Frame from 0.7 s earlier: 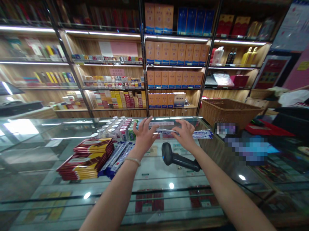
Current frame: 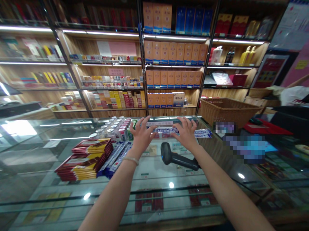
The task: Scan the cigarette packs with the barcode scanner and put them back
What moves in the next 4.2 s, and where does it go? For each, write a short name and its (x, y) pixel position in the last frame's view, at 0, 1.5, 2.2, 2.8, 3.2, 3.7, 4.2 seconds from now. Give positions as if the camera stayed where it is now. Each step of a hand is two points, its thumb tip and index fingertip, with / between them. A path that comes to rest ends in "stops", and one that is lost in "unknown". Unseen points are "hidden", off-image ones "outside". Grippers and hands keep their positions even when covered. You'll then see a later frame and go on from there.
long blue and white packet: (164, 130) (122, 141) (114, 156) (115, 157) (118, 156) stops
left hand: (155, 133)/(156, 129) (116, 149)/(111, 149) (109, 163)/(106, 164) (110, 164)/(109, 165) (112, 163)/(109, 159) (119, 157)/(114, 143) (133, 146)/(129, 132)
right hand: (173, 132)/(173, 128) (136, 134)/(134, 129) (125, 145)/(120, 143) (123, 146)/(119, 148) (127, 144)/(118, 142) (126, 149)/(121, 137) (142, 140)/(138, 128)

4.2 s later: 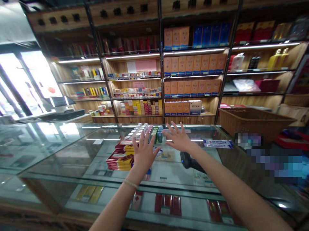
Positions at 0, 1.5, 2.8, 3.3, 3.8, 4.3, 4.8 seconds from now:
long blue and white packet: (218, 143) (218, 143) (218, 143) (217, 138) (217, 138) (218, 138) (210, 135)
left hand: (159, 146)/(155, 135) (217, 134)/(214, 125) (209, 142)/(207, 140) (208, 142)/(206, 141) (208, 143)/(207, 140) (208, 143)/(208, 141) (198, 134)/(199, 134)
right hand: (165, 143)/(162, 132) (222, 135)/(220, 125) (226, 144)/(223, 138) (227, 145)/(224, 142) (228, 145)/(226, 142) (229, 144)/(227, 143) (220, 136)/(219, 136)

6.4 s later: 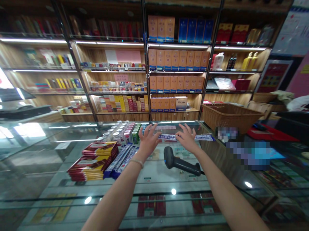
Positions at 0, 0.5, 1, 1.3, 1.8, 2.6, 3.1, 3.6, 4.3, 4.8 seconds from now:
long blue and white packet: (168, 137) (168, 137) (167, 136) (168, 136) (167, 135) (166, 135) (168, 136) (164, 134) stops
black handheld barcode scanner: (179, 163) (179, 163) (179, 163) (179, 163) (179, 163) (179, 163) (179, 163) (178, 148) stops
right hand: (176, 136)/(175, 138) (177, 134)/(175, 138) (176, 135)/(174, 136) (177, 134)/(175, 136) (174, 137)/(174, 133) (171, 145)/(171, 137) (174, 167)/(175, 153) (177, 154)/(175, 146) stops

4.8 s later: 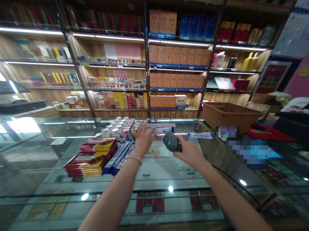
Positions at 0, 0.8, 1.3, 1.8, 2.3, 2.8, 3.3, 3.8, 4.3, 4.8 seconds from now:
black handheld barcode scanner: (177, 146) (182, 139) (175, 150) (175, 154) (178, 158) stops
right hand: (175, 151)/(177, 142) (180, 145)/(180, 137) (176, 156)/(176, 149) (174, 161)/(175, 150) (174, 134)/(170, 122) (174, 135)/(172, 129) (174, 131)/(173, 131) (175, 131)/(174, 131) (176, 130)/(178, 130) (177, 128)/(178, 129)

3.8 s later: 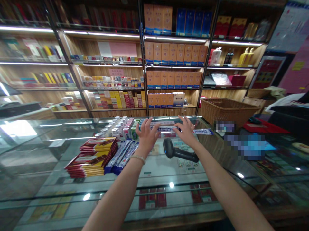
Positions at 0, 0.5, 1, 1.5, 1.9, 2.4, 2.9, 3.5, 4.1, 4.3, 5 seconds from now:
long blue and white packet: (166, 130) (166, 127) (165, 126) (161, 127) (140, 134) (127, 150) (129, 152) stops
left hand: (158, 132)/(159, 125) (158, 131)/(157, 126) (157, 130)/(155, 125) (153, 131)/(150, 128) (133, 142)/(128, 141) (125, 159)/(121, 160) (127, 163)/(123, 163) (128, 163)/(125, 152) (129, 159)/(124, 146) (131, 157)/(126, 145) (158, 143)/(155, 132)
right hand: (174, 129)/(173, 129) (175, 127)/(178, 127) (176, 125)/(177, 126) (174, 123)/(173, 126) (153, 124)/(154, 126) (138, 137)/(139, 137) (137, 142)/(137, 142) (136, 144)/(136, 143) (134, 144)/(131, 134) (136, 144)/(133, 133) (167, 134)/(164, 123)

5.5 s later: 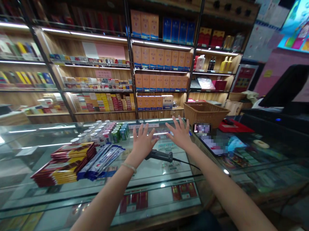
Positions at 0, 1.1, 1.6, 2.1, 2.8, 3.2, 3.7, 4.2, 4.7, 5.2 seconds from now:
long blue and white packet: (180, 136) (180, 136) (179, 132) (178, 132) (178, 131) (171, 128) (155, 127) (150, 131) stops
left hand: (157, 138)/(155, 130) (173, 131)/(172, 124) (172, 134)/(171, 129) (170, 134)/(170, 132) (169, 133)/(170, 133) (162, 129)/(163, 129) (145, 129)/(144, 128) (139, 131)/(138, 132) (138, 132)/(137, 136) (141, 135)/(139, 128)
right hand: (167, 134)/(166, 124) (187, 130)/(186, 122) (187, 133)/(185, 128) (187, 134)/(187, 132) (188, 132)/(187, 132) (182, 128)/(181, 127) (167, 127)/(167, 127) (162, 130)/(162, 130) (158, 134)/(158, 129) (158, 135)/(158, 131)

